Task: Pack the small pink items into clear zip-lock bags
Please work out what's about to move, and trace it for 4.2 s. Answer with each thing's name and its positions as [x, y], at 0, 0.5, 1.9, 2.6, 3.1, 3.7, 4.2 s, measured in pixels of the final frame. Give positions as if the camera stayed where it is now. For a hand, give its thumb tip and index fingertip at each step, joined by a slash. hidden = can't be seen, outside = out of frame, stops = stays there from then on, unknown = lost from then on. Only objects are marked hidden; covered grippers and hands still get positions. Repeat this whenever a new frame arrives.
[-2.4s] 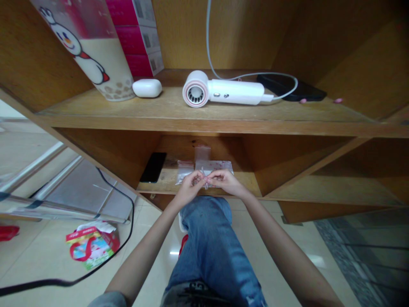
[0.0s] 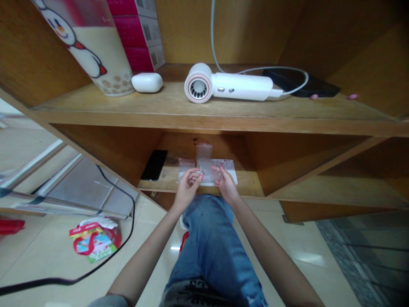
clear zip-lock bag: [206, 169] [211, 168] [204, 151] stops
left hand: [202, 177]/[200, 171] [205, 179]/[205, 173] [215, 171]/[215, 161] [214, 167]/[212, 160] [215, 155]/[209, 141] [209, 149]/[205, 142] [209, 149]/[204, 144]
right hand: [221, 167]/[213, 167] [218, 167]/[212, 165] [222, 164]/[223, 167] [222, 165]/[222, 166] [221, 165]/[221, 166] [218, 166]/[219, 161] [217, 167]/[219, 163]

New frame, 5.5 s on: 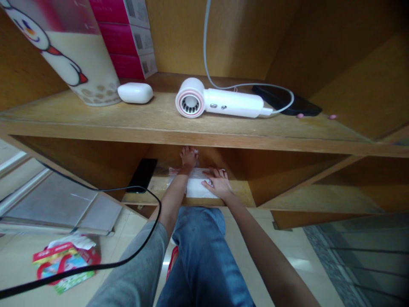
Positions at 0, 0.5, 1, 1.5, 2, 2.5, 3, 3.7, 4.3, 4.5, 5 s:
clear zip-lock bag: hidden hidden [176, 183] [177, 180] [207, 181] [224, 176] [225, 184] [226, 189] [225, 189] [225, 182] [222, 167]
left hand: [197, 154]/[194, 149] [200, 152]/[195, 147] [178, 184]/[175, 177] [179, 193]/[181, 191] [200, 175]/[200, 177] [212, 170]/[211, 167] [228, 183]/[227, 188] [223, 182]/[227, 191] [223, 183]/[224, 190] [222, 184]/[222, 191] [205, 171]/[208, 173]
right hand: [203, 183]/[203, 174] [204, 181]/[208, 172] [215, 172]/[216, 170] [218, 169]/[217, 169] [218, 180]/[214, 179] [233, 177]/[231, 180] [227, 187]/[226, 187] [229, 186]/[227, 189] [228, 181]/[227, 182] [232, 177]/[231, 177] [230, 169]/[227, 169]

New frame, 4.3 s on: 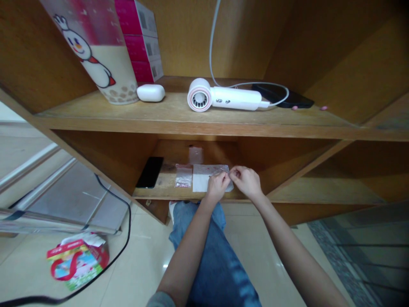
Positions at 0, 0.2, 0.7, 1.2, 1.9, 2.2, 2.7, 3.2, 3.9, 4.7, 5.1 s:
clear zip-lock bag: [229, 181] [229, 175] [226, 160] [223, 162] [220, 163] [220, 163] [212, 161] [214, 160] [214, 164] [213, 164] [210, 162]
left hand: [227, 176]/[228, 182] [226, 177]/[227, 183] [210, 165]/[212, 167] unknown
right hand: [232, 173]/[231, 175] [235, 169]/[234, 170] [234, 161]/[231, 161] [236, 161]/[235, 159] [233, 162]/[231, 163] [228, 161]/[225, 161] [219, 159]/[215, 156] [219, 160]/[216, 161] [220, 162]/[217, 165] [219, 162]/[221, 166] [218, 164]/[219, 169]

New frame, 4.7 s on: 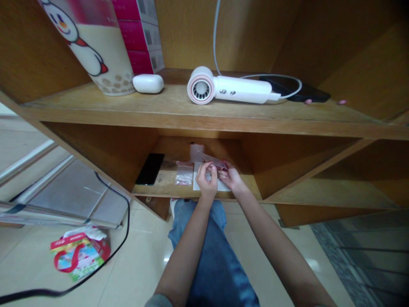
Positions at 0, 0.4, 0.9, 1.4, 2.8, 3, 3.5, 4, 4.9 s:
clear zip-lock bag: [215, 162] [212, 160] [206, 154] [196, 151] stops
clear zip-lock bag: hidden hidden hidden hidden hidden hidden hidden [186, 171] [202, 171]
left hand: [214, 167]/[214, 163] [210, 166]/[211, 162] [208, 164]/[207, 157] [208, 158]/[202, 151] [192, 162]/[189, 157] [192, 165]/[192, 161] [201, 163]/[201, 160] [192, 175]/[178, 164] [205, 177]/[198, 164]
right hand: [221, 160]/[223, 164] [220, 162]/[221, 167] [212, 170]/[214, 170] [211, 171]/[211, 168] [244, 164]/[240, 167] [244, 164]/[240, 168] [244, 163]/[240, 167] [244, 164]/[240, 167] [238, 164]/[235, 168]

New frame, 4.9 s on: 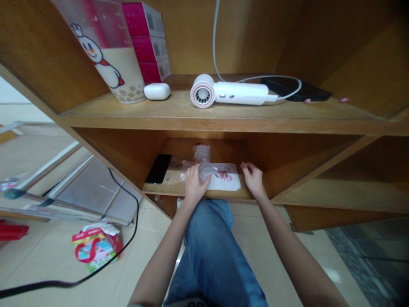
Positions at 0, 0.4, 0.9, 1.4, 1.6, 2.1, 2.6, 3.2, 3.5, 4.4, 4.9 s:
clear zip-lock bag: [206, 170] [234, 174] [233, 185] [231, 190] [232, 190] [233, 183] [234, 185] [230, 173] [231, 175] [228, 177] [217, 177]
left hand: [210, 175]/[202, 163] [235, 182]/[230, 165] [233, 184]/[232, 187] [231, 182]/[232, 190] [230, 182]/[232, 192] [227, 182]/[227, 191] [230, 183]/[231, 191] [216, 173]/[216, 170] [217, 173]/[220, 174] [213, 173]/[216, 172] [214, 181]/[210, 174]
right hand: [242, 164]/[240, 167] [242, 173]/[240, 178] [234, 184]/[235, 186] [231, 188]/[231, 193] [232, 186]/[232, 192] [240, 179]/[241, 183] [235, 185]/[228, 183] [238, 173]/[231, 170] [242, 172]/[234, 175] [235, 173]/[228, 173] [224, 171]/[217, 169]

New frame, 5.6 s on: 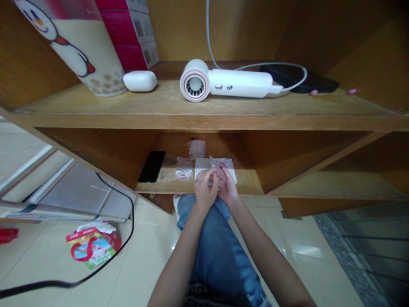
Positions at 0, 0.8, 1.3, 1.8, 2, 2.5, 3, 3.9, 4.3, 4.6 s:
clear zip-lock bag: [215, 170] [210, 169] [201, 170] [198, 149] stops
left hand: [215, 176]/[218, 171] [214, 176]/[214, 172] [209, 174]/[208, 168] [212, 162]/[206, 148] [214, 162]/[211, 151] [208, 159]/[203, 149] [207, 151]/[195, 137] [209, 147]/[204, 139] [208, 147]/[202, 138] [194, 148]/[190, 140]
right hand: [221, 167]/[218, 174] [218, 167]/[218, 176] [225, 161]/[225, 170] [222, 165]/[224, 167] stops

